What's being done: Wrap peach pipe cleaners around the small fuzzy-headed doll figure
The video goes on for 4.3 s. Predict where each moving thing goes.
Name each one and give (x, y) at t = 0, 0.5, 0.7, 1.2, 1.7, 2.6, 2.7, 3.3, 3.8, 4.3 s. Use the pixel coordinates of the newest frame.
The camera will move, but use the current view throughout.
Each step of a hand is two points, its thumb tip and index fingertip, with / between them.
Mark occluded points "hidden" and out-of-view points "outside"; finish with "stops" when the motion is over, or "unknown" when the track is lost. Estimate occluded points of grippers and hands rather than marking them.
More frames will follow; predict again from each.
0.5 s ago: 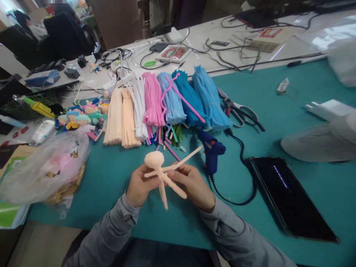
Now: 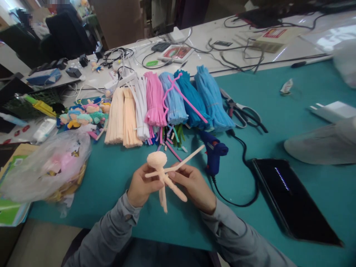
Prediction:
peach pipe-cleaner doll figure: (161, 171) (160, 171) (159, 172) (160, 174) (156, 170) (156, 170) (155, 169) (157, 172) (163, 199) (168, 204)
left hand: (164, 183)/(160, 165) (159, 179)/(159, 165) (164, 181)/(159, 166) (164, 183)/(158, 168) (161, 178)/(153, 164) (162, 176)/(156, 164) (162, 176)/(155, 163) (161, 177)/(155, 167) (164, 194)/(164, 194) (165, 196)/(166, 200)
right hand: (166, 171)/(166, 172) (168, 173)/(169, 174) (168, 174)/(170, 176) (167, 173)/(167, 179) (170, 174)/(174, 182) (165, 180)/(159, 173) (164, 180)/(159, 172) (166, 178)/(164, 174) (174, 188)/(169, 190) (175, 189)/(169, 191)

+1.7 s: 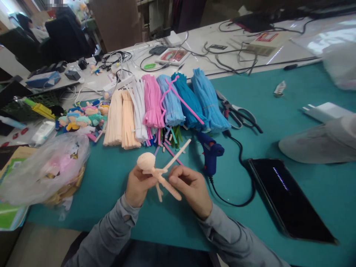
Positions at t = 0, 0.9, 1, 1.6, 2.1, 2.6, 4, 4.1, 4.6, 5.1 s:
peach pipe-cleaner doll figure: (154, 171) (154, 171) (153, 170) (155, 173) (161, 199) (165, 204) (156, 174) (156, 174) (170, 168) (167, 164)
left hand: (159, 179)/(151, 165) (160, 177)/(154, 165) (159, 177)/(153, 164) (159, 178)/(154, 168) (162, 195)/(162, 195) (163, 197)/(164, 201) (161, 178)/(157, 168) (161, 178)/(158, 169) (159, 177)/(158, 178) (155, 176)/(153, 176)
right hand: (168, 175)/(172, 182) (162, 181)/(157, 174) (162, 181)/(157, 173) (163, 178)/(162, 175) (171, 188)/(166, 190) (173, 189)/(167, 191) (164, 179)/(160, 178) (163, 179)/(161, 179) (174, 173)/(168, 176) (169, 168)/(168, 171)

